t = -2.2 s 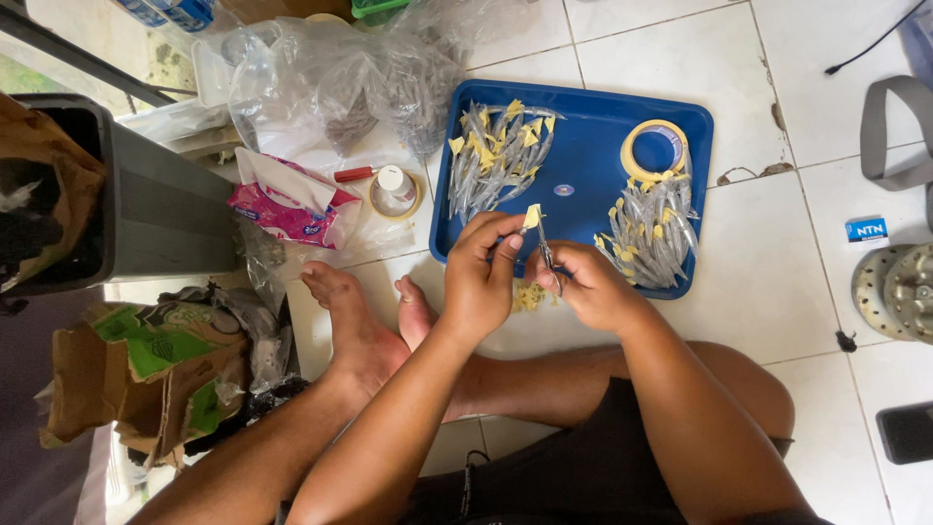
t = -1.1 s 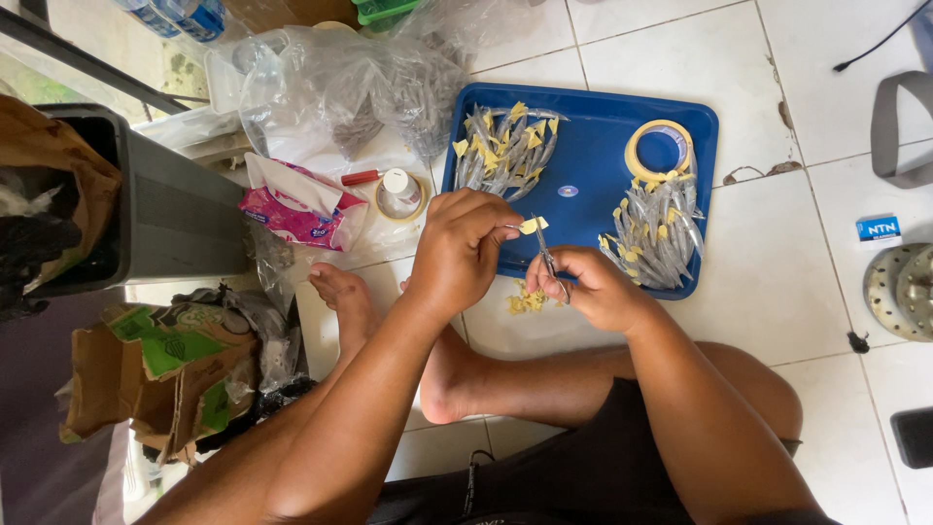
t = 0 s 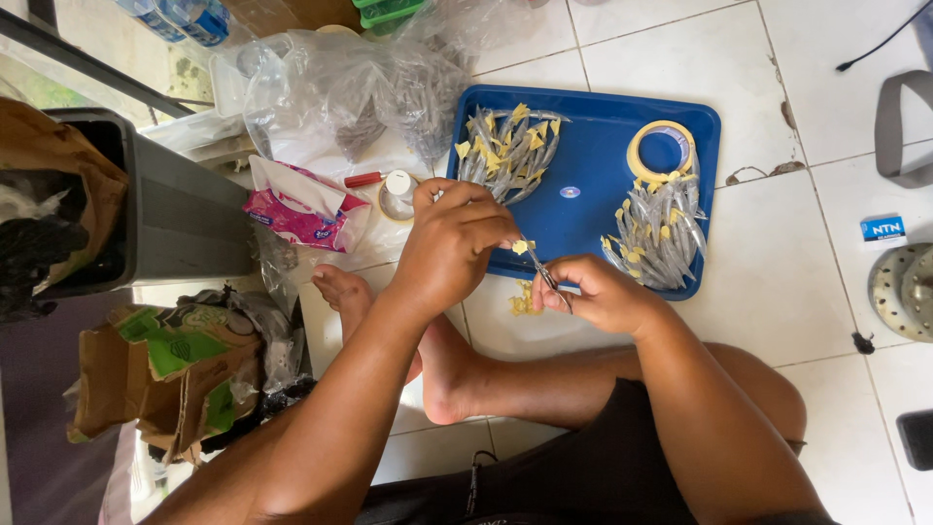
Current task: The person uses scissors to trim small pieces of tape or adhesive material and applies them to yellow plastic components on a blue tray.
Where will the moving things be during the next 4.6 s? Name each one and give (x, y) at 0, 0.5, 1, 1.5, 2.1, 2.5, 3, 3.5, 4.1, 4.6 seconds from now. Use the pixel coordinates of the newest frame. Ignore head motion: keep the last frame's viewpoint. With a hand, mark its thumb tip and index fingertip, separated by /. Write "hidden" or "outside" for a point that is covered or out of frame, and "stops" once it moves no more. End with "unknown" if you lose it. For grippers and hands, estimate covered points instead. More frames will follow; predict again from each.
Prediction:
small metal scissors: (544, 273) (533, 290) (534, 308) (541, 318) (549, 274) (536, 247) (554, 237) (566, 237) (582, 221) (595, 213)
gray fish lure with yellow-taped tail: (485, 226) (468, 248) (461, 265) (473, 286) (488, 293) (504, 278) (517, 256) (529, 251) (545, 258) (551, 252)
left hand: (519, 229)/(512, 243) (497, 248)/(494, 264) (487, 272)/(483, 282) (504, 305)/(503, 272) (514, 310)/(511, 294) (507, 297)/(497, 241) (532, 263)/(526, 254) (532, 246)/(532, 244) (547, 241)/(548, 238) (552, 262)/(553, 239)
right hand: (534, 301)/(544, 307) (527, 318)/(549, 329) (545, 329)/(568, 348) (553, 355)/(569, 354) (547, 301)/(550, 299) (518, 269)/(520, 261) (533, 247)/(533, 245) (544, 241)/(544, 243) (552, 238)/(554, 237) (564, 230)/(561, 229)

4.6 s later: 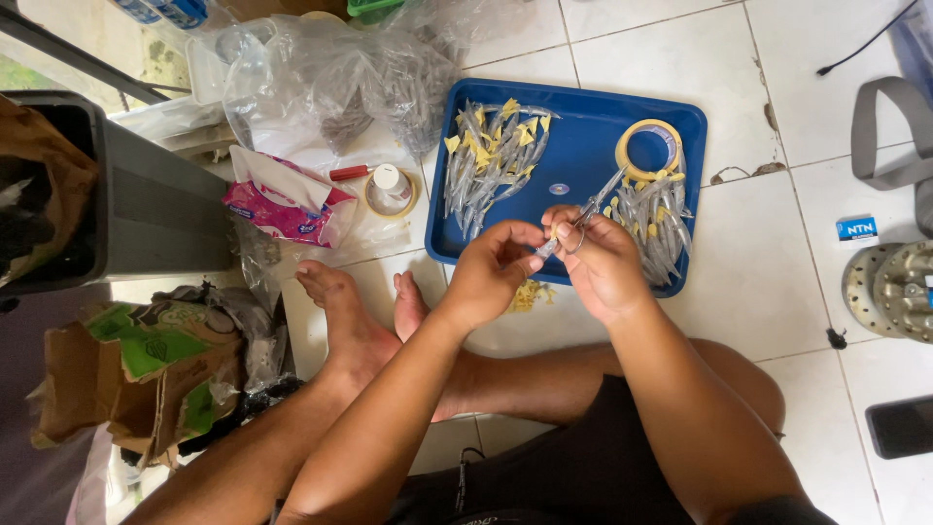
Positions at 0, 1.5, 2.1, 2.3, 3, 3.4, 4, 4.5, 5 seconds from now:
small metal scissors: (588, 210) (627, 205) (641, 193) (610, 196) (568, 228) (581, 196) (575, 143) (568, 41) (543, 167)
gray fish lure with yellow-taped tail: (547, 248) (613, 203) (628, 197) (608, 207) (586, 183) stops
gray fish lure with yellow-taped tail: hidden hidden hidden hidden (464, 174) (468, 183) (459, 45) (469, 28) (489, 156)
left hand: (543, 258)/(544, 236) (515, 265)/(511, 249) (489, 269)/(491, 259) (491, 272)/(494, 261) (480, 196)/(480, 185) (477, 202)/(477, 188) (459, 40)/(479, 52) (474, 27)/(480, 13) (504, 155)/(505, 148)
right hand: (556, 227)/(554, 225) (612, 217)/(623, 217) (633, 206)/(638, 211) (615, 211)/(619, 215) (571, 244)/(572, 233) (570, 206)/(570, 197) (557, 159)/(555, 150) (556, 65)/(556, 74) (526, 184)/(528, 187)

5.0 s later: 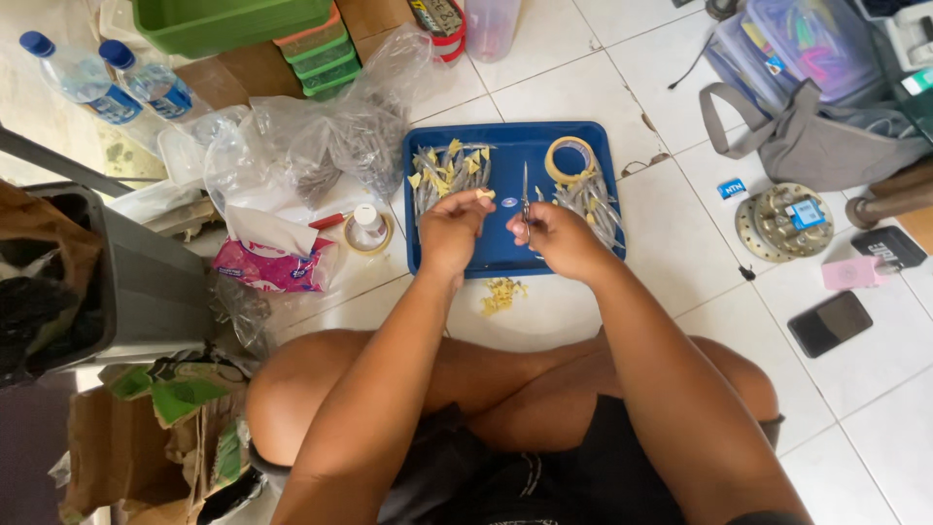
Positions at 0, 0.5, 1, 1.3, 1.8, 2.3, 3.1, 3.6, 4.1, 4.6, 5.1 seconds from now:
small metal scissors: (526, 209) (545, 248) (579, 232) (575, 238) (536, 278) (539, 280) (541, 278) stops
gray fish lure with yellow-taped tail: (472, 203) (509, 236) (540, 268) (537, 256) (511, 258) (524, 266) stops
left hand: (487, 201)/(487, 193) (516, 226)/(517, 224) (539, 251)/(538, 248) (534, 251)/(534, 246) (508, 238)/(513, 228) (523, 247)/(522, 243) (519, 239)/(519, 233) (521, 240)/(519, 237) (525, 242)/(522, 239) stops
right hand: (512, 227)/(514, 228) (533, 269)/(533, 273) (549, 247)/(549, 252) (551, 245)/(544, 240) (521, 300)/(524, 305) (524, 307)/(528, 310) (530, 302)/(531, 315) (532, 305)/(530, 316) (528, 305)/(532, 312) stops

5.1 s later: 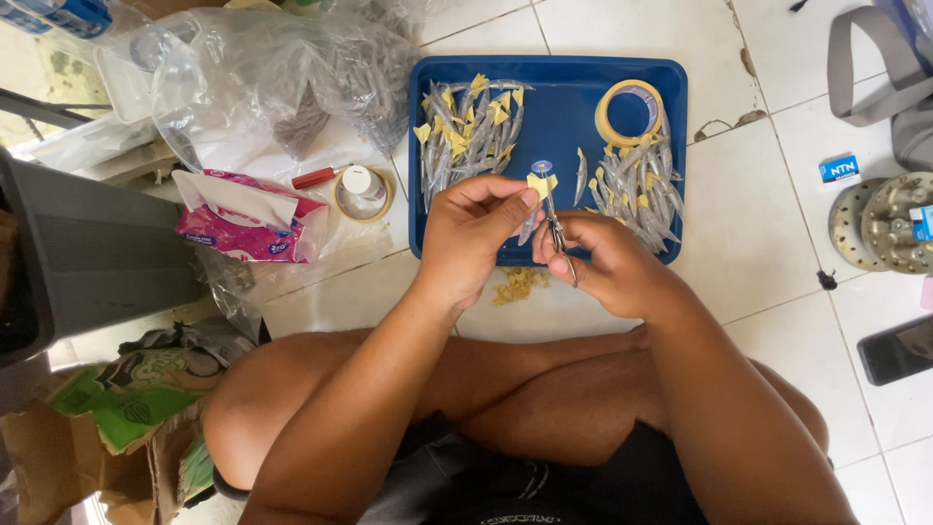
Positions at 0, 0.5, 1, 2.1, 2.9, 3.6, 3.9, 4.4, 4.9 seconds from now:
small metal scissors: (555, 229) (554, 229) (555, 230) (557, 229) (560, 228) (555, 231) (555, 242) (552, 251) (548, 253)
gray fish lure with yellow-taped tail: (531, 216) (530, 214) (531, 218) (513, 202) (503, 198) (496, 198) (486, 195) (478, 195) (476, 196)
left hand: (534, 193)/(532, 189) (536, 193)/(535, 188) (538, 198)/(538, 196) (528, 193)/(535, 192) (527, 195)/(526, 188) (520, 192)/(522, 196) (522, 193)/(520, 203) (517, 200)/(513, 218) (506, 195)/(504, 221)
right hand: (539, 261)/(545, 266) (536, 257)/(543, 265) (537, 260)/(542, 262) (539, 264)/(557, 268) (544, 259)/(553, 264) (544, 263)/(558, 274) (543, 274)/(560, 282) (546, 282)/(558, 293) (544, 283)/(550, 298)

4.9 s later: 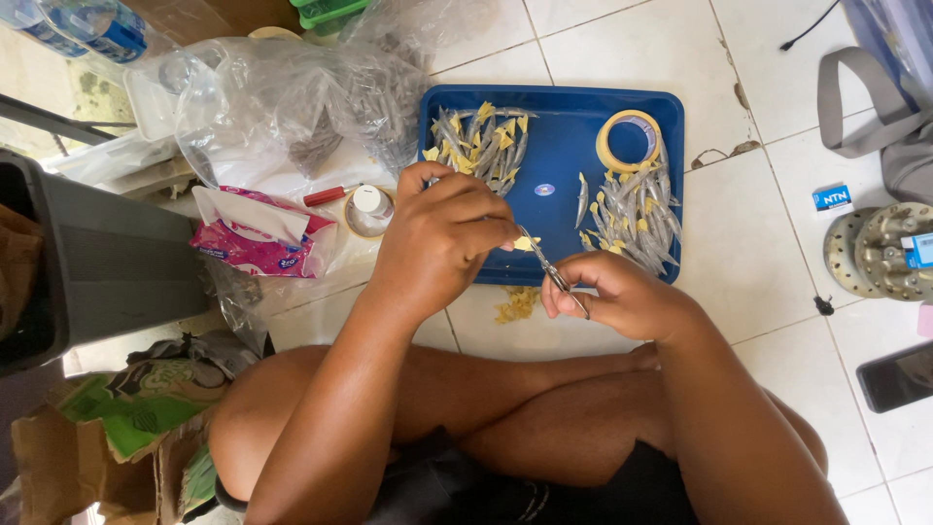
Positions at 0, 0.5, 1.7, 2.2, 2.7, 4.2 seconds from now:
small metal scissors: (553, 271) (556, 273) (608, 211) (599, 222) (597, 228) (649, 199)
gray fish lure with yellow-taped tail: (485, 216) (489, 221) (529, 231) (555, 249) (554, 247) (637, 203)
left hand: (514, 215)/(512, 240) (520, 219)/(519, 244) (542, 225)/(539, 221) (558, 241)/(550, 232) (561, 244)/(558, 237) (469, 198)/(468, 192)
right hand: (549, 300)/(554, 315) (547, 303)/(559, 313) (573, 231)/(570, 224) (565, 236)/(567, 243) (567, 234)/(571, 236) (641, 209)/(650, 204)

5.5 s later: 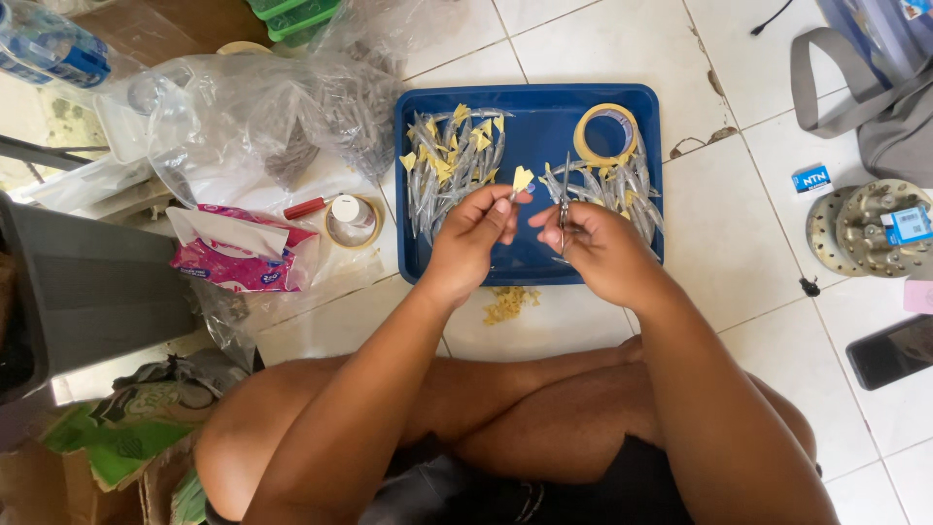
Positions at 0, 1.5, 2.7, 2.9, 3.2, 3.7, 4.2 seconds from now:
small metal scissors: (564, 213) (540, 246) stops
gray fish lure with yellow-taped tail: (509, 200) (526, 223) (528, 226) (528, 227) (526, 226) (518, 224) (511, 221)
left hand: (498, 204)/(526, 195) (527, 229)/(528, 210) (524, 231)/(528, 210) (524, 230)/(528, 210) (523, 231)/(529, 210) (513, 228)/(524, 208) (499, 221)/(518, 203)
right hand: (546, 226)/(541, 229) (520, 273)/(523, 256) (529, 274)/(535, 264) (530, 276)/(534, 262) (530, 273)/(535, 264) (530, 274)/(539, 270) (530, 274)/(539, 272)

